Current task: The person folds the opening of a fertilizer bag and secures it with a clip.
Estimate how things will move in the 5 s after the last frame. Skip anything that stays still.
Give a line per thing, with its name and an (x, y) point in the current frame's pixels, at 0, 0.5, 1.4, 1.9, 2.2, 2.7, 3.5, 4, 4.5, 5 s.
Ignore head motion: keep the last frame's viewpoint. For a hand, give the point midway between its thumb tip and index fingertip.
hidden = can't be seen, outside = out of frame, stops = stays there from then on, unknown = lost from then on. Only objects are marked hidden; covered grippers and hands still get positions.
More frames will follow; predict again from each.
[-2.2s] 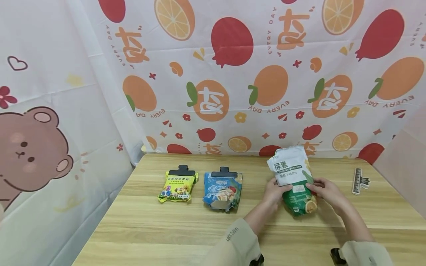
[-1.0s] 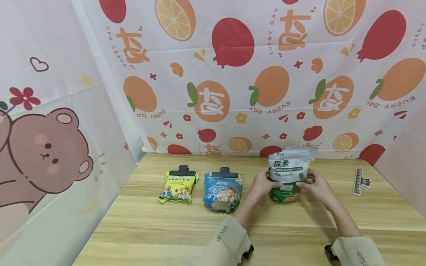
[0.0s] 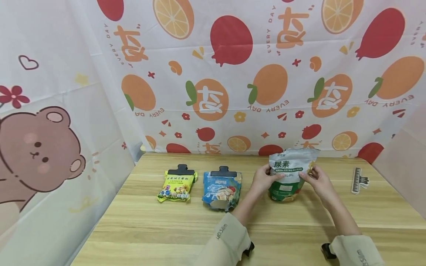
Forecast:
right hand: (292, 168) (294, 168) (302, 160) (302, 161) (302, 161) (303, 161) (308, 161) (302, 163) stops

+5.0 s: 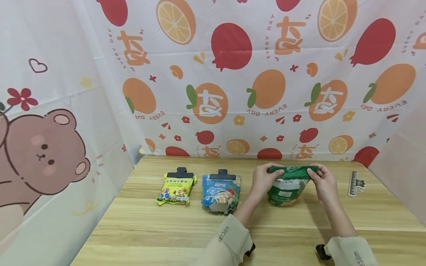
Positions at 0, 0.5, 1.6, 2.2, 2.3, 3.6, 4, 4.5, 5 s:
right hand: (298, 167) (285, 167) (279, 170) (280, 169) (281, 168) (299, 168) stops

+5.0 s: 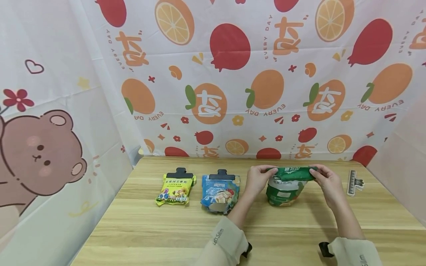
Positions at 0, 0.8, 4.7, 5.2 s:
piano-key patterned clip: (353, 183) (353, 183) hidden (345, 183)
right hand: (299, 168) (286, 170) unknown

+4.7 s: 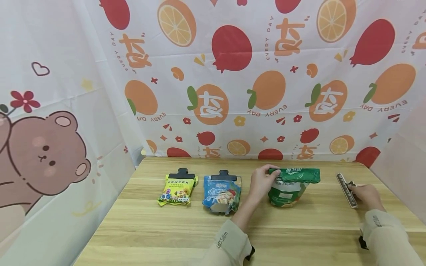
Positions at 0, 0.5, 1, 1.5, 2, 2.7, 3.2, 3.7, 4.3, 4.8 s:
piano-key patterned clip: hidden (347, 184) (344, 169) (329, 157) (303, 158) (294, 165) (292, 167) (292, 170) stops

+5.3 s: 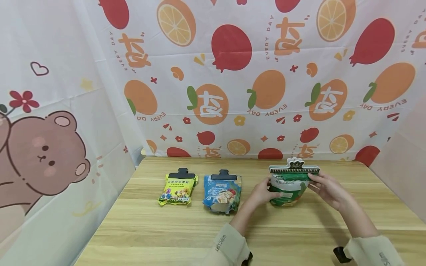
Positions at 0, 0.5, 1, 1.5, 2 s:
green and white fertilizer bag: (290, 188) (288, 187) (282, 186) (274, 193) (272, 197)
piano-key patterned clip: (294, 168) (293, 167) (283, 161) (270, 168) (267, 176)
left hand: (269, 186) (267, 190) (264, 192) (258, 197) (255, 194)
right hand: (297, 174) (296, 176) (285, 174) (276, 182) (273, 184)

